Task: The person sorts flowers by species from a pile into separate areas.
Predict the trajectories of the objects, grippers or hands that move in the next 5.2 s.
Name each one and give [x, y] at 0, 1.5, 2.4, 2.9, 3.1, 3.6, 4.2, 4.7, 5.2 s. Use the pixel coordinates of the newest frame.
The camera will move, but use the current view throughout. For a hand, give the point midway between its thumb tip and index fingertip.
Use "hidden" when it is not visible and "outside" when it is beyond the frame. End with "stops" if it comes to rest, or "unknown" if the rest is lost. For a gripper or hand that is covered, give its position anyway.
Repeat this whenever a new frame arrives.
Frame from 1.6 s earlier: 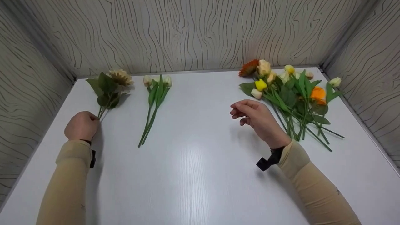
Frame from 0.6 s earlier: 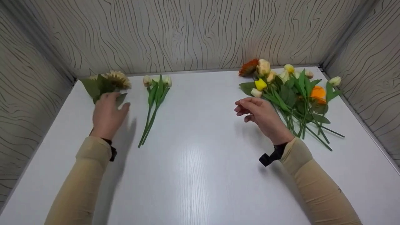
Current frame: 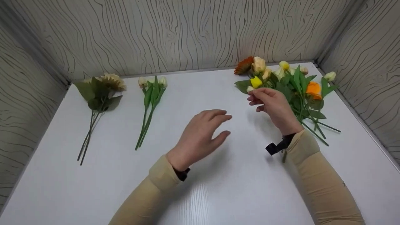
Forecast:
white tulip: [319, 101] hidden [267, 80] [206, 97] [205, 99] [196, 95] [142, 102] [150, 108] [150, 107]
left hand: [234, 131] [249, 151] [234, 127] [216, 111] [216, 113] [203, 108] [148, 107] [152, 116] [156, 109]

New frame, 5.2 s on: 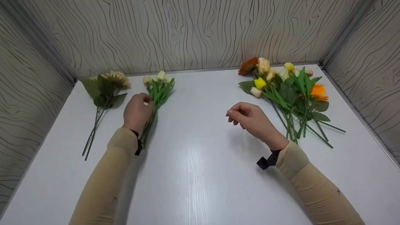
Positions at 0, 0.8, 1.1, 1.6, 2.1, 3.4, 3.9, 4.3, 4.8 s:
bright yellow tulip: [290, 111] [290, 111] [290, 111] [285, 109] [286, 102] [231, 99] [230, 100] [203, 99] [167, 103]
left hand: [160, 107] [236, 132] [240, 142] [240, 144] [238, 141] [234, 136] [231, 136] [198, 129] [163, 126]
right hand: [233, 119] [274, 103] [300, 108] [298, 121] [298, 111] [239, 113] [237, 114] [241, 107] [242, 107]

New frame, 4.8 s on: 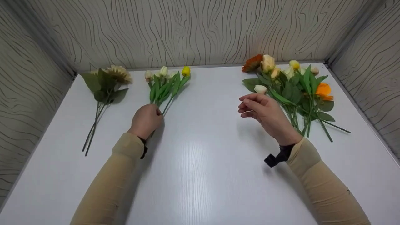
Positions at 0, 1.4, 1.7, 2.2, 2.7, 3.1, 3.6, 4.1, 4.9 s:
pale blush tulip: [312, 100] [312, 100] [312, 100] [314, 100] [329, 95] [285, 93] [217, 104] stops
left hand: [165, 123] [238, 129] [255, 142] [256, 149] [254, 145] [242, 125] [232, 116] [231, 117] [230, 118]
right hand: [247, 106] [294, 98] [321, 103] [313, 116] [326, 106] [288, 107] [239, 128] [236, 133] [233, 137]

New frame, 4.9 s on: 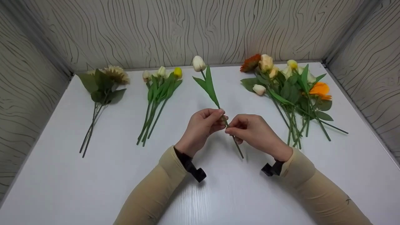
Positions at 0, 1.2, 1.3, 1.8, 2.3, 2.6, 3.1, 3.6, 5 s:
pale blush tulip: [219, 108] [155, 97] stops
pink and white tulip: [298, 109] [298, 109] [298, 109] [298, 109] [298, 109] [298, 109] [298, 109] [301, 107] [253, 96]
left hand: [229, 118] [159, 102] [158, 103] [159, 103] [158, 103] [162, 99] [225, 120] [245, 138] [243, 131]
right hand: [232, 138] [243, 118] [243, 118] [243, 119] [244, 119] [245, 119] [293, 102] [304, 115] [253, 108]

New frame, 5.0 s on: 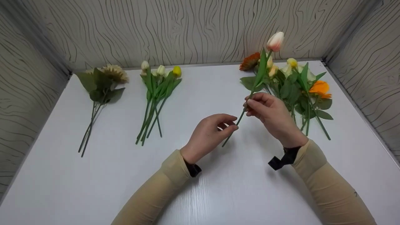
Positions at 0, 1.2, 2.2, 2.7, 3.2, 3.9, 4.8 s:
pink and white tulip: [252, 94] [183, 94] [161, 101] stops
pale yellow tulip: [308, 96] [308, 96] [308, 96] [308, 96] [308, 96] [309, 99] [284, 89]
left hand: [242, 130] [186, 116] [166, 115] [172, 110] [232, 131] [257, 147] [244, 126]
right hand: [252, 107] [244, 111] [244, 112] [245, 111] [284, 99] [318, 117] [287, 102]

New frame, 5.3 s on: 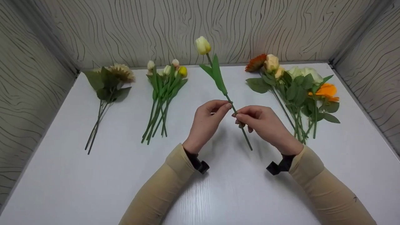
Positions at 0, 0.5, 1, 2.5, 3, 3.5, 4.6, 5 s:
pale yellow tulip: [226, 96] [225, 96] [199, 91] [180, 95] [177, 100] stops
white tulip: [315, 99] [315, 99] [315, 99] [315, 99] [315, 99] [315, 99] [318, 99] [320, 91]
left hand: [237, 110] [235, 111] [206, 104] [184, 106] [217, 106] [267, 144] [286, 164] [276, 147]
right hand: [240, 122] [238, 124] [249, 114] [251, 113] [266, 105] [318, 104] [322, 111] [320, 102]

